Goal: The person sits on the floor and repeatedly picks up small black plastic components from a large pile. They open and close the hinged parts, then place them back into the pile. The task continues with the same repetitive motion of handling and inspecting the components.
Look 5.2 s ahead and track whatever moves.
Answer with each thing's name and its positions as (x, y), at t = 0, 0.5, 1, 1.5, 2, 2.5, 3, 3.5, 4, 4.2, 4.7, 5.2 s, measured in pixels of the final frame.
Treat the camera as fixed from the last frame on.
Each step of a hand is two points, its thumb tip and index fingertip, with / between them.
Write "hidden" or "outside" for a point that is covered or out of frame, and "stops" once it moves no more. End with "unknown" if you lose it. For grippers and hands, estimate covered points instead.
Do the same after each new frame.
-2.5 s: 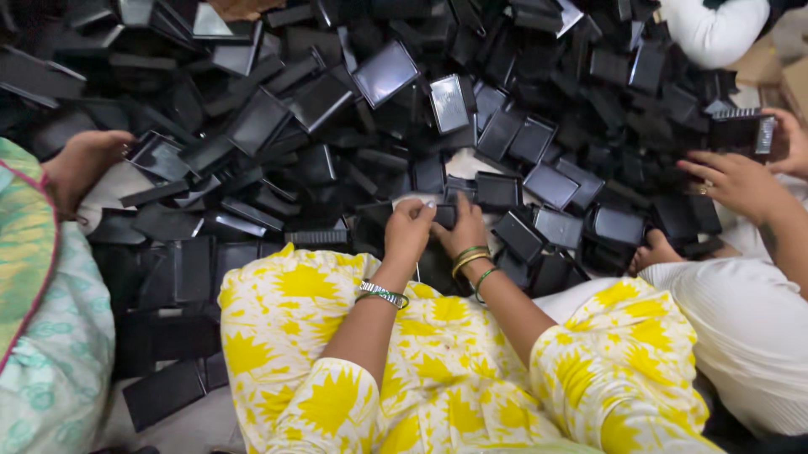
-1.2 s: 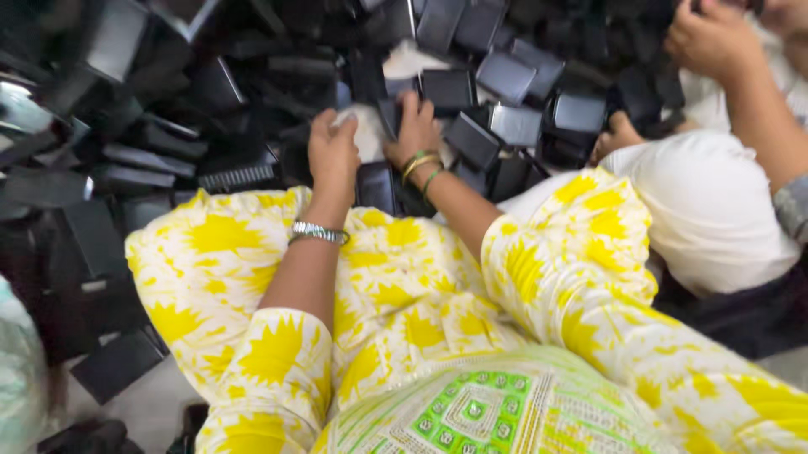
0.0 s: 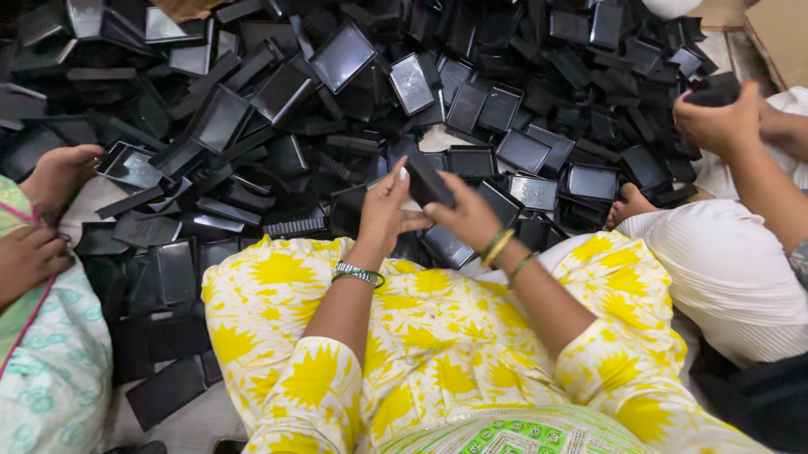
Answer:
black plastic case: hidden hidden hidden (428, 194) (430, 168) (445, 190) (438, 183) hidden hidden hidden hidden hidden
black plastic case: hidden hidden hidden hidden (479, 165) (479, 165) (479, 165) (479, 165) (479, 165) (474, 166) (415, 190) (388, 190)
left hand: (411, 181)/(408, 163) (370, 160)/(377, 153) (390, 175)/(385, 174) (406, 193)/(409, 194) (402, 189)/(395, 187) (426, 189)/(408, 164) (432, 185)/(420, 159) (376, 162)/(385, 162) (393, 178)/(393, 175) (397, 187)/(392, 182) (400, 193)/(390, 185) (363, 176)/(369, 172)

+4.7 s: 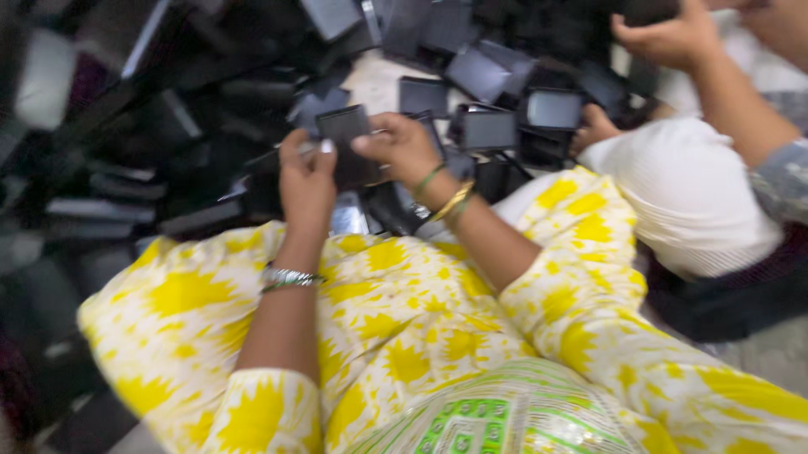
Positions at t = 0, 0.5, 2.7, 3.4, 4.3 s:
black plastic case: (347, 143) (311, 148) hidden hidden hidden
black plastic case: hidden hidden hidden (331, 128) (346, 158)
left hand: (332, 142)/(319, 131) (277, 130)/(288, 119) (279, 118)/(284, 111) (316, 137)/(320, 141) (312, 150)/(338, 142)
right hand: (361, 145)/(354, 133) (455, 89)/(478, 39) (385, 89)/(392, 60) (342, 173)/(341, 118) (381, 200)/(363, 151)

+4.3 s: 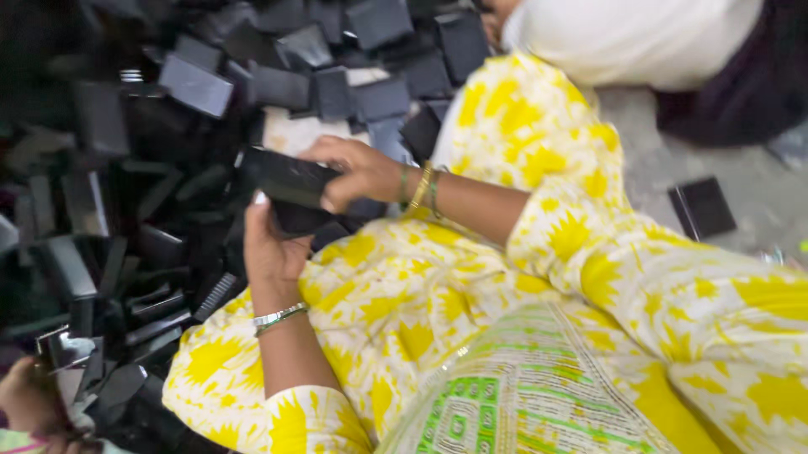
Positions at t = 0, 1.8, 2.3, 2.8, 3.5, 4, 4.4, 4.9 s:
ribbed black plastic case: hidden (358, 189) (358, 189) (358, 189) (322, 150) (320, 131) (298, 144) (317, 155)
black plastic case half: hidden (319, 216) (319, 216) (319, 216) (308, 187) (311, 177) (309, 176) (313, 165)
right hand: (328, 203)/(294, 173) (337, 151)/(324, 127) (341, 118)/(332, 109) (350, 136)/(345, 125) (344, 168)/(329, 138) (330, 143)/(334, 118) (327, 170)/(304, 134) (334, 145)/(314, 132)

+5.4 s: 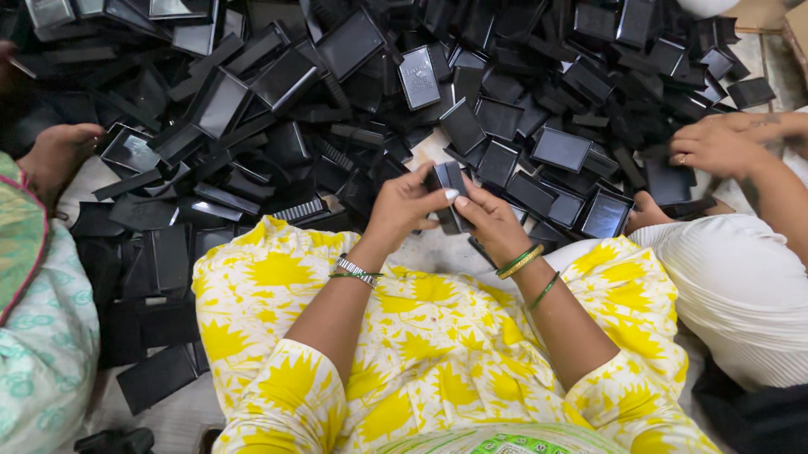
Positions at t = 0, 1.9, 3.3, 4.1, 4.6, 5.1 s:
left hand: (447, 193)/(438, 164) (376, 147)/(376, 144) (424, 164)/(418, 136) (404, 150)/(418, 153) (364, 138)/(374, 135) (385, 155)/(387, 150)
right hand: (464, 199)/(454, 175) (451, 151)/(459, 134) (447, 191)/(449, 162) (443, 189)/(455, 159) unknown

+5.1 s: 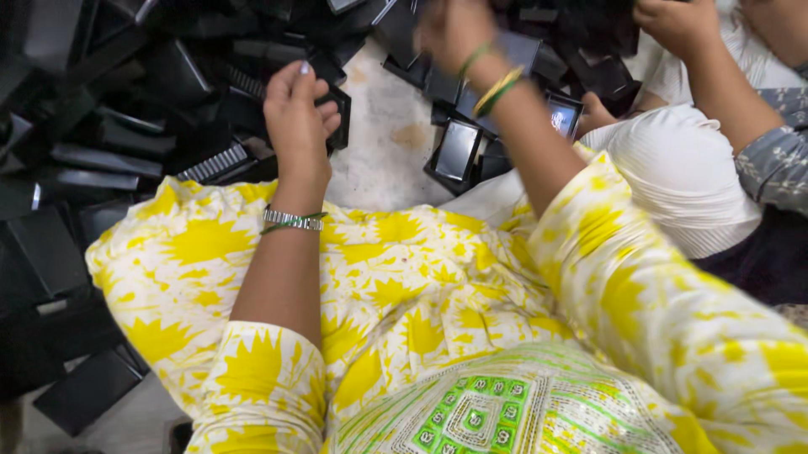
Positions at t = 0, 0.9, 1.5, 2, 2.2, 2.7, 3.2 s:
ribbed black plastic case: hidden (373, 81) (340, 154) (351, 146) (367, 96) (394, 96) (381, 96)
black plastic case half: hidden hidden hidden hidden (335, 130) (355, 95) (370, 101)
left hand: (306, 73)/(307, 68) (326, 112)/(317, 108) (319, 105)/(313, 100) (308, 101)/(299, 94) (322, 93)/(324, 100) (355, 94)/(345, 65) (373, 104)/(353, 67)
right hand: (419, 65)/(427, 62) (369, 127)/(392, 88) (357, 180)/(359, 131) (360, 180)/(369, 143) (378, 134)/(371, 125) (405, 105)/(389, 90) (385, 119)/(383, 78)

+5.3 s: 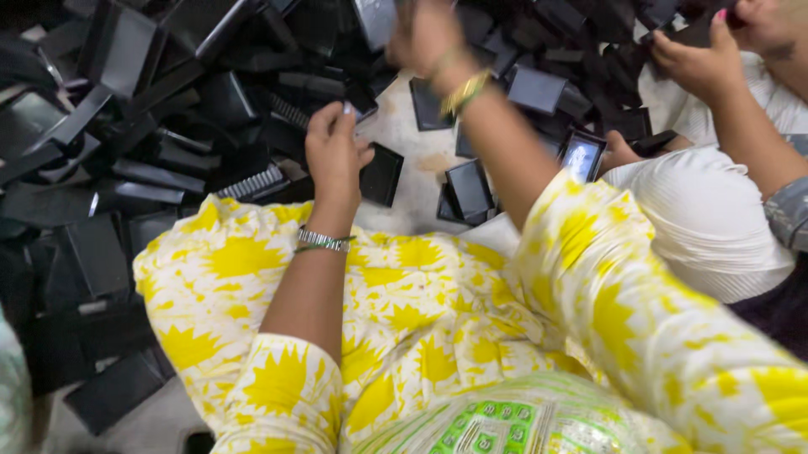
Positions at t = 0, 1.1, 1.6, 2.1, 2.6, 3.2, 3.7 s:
ribbed black plastic case: hidden (422, 114) (403, 133) (422, 118) (409, 127) hidden hidden
black plastic case half: hidden (359, 144) (376, 125) (394, 132) (397, 133) hidden hidden
left hand: (350, 110)/(348, 106) (342, 115)/(334, 116) (378, 120)/(367, 91) (397, 127)/(387, 95) (404, 129)/(394, 93) (316, 91)/(330, 80) (314, 101)/(314, 100)
right hand: (389, 52)/(410, 28) (414, 126)/(417, 114) (418, 151)/(414, 129) (438, 133)/(421, 120) (417, 162)/(416, 119) unknown

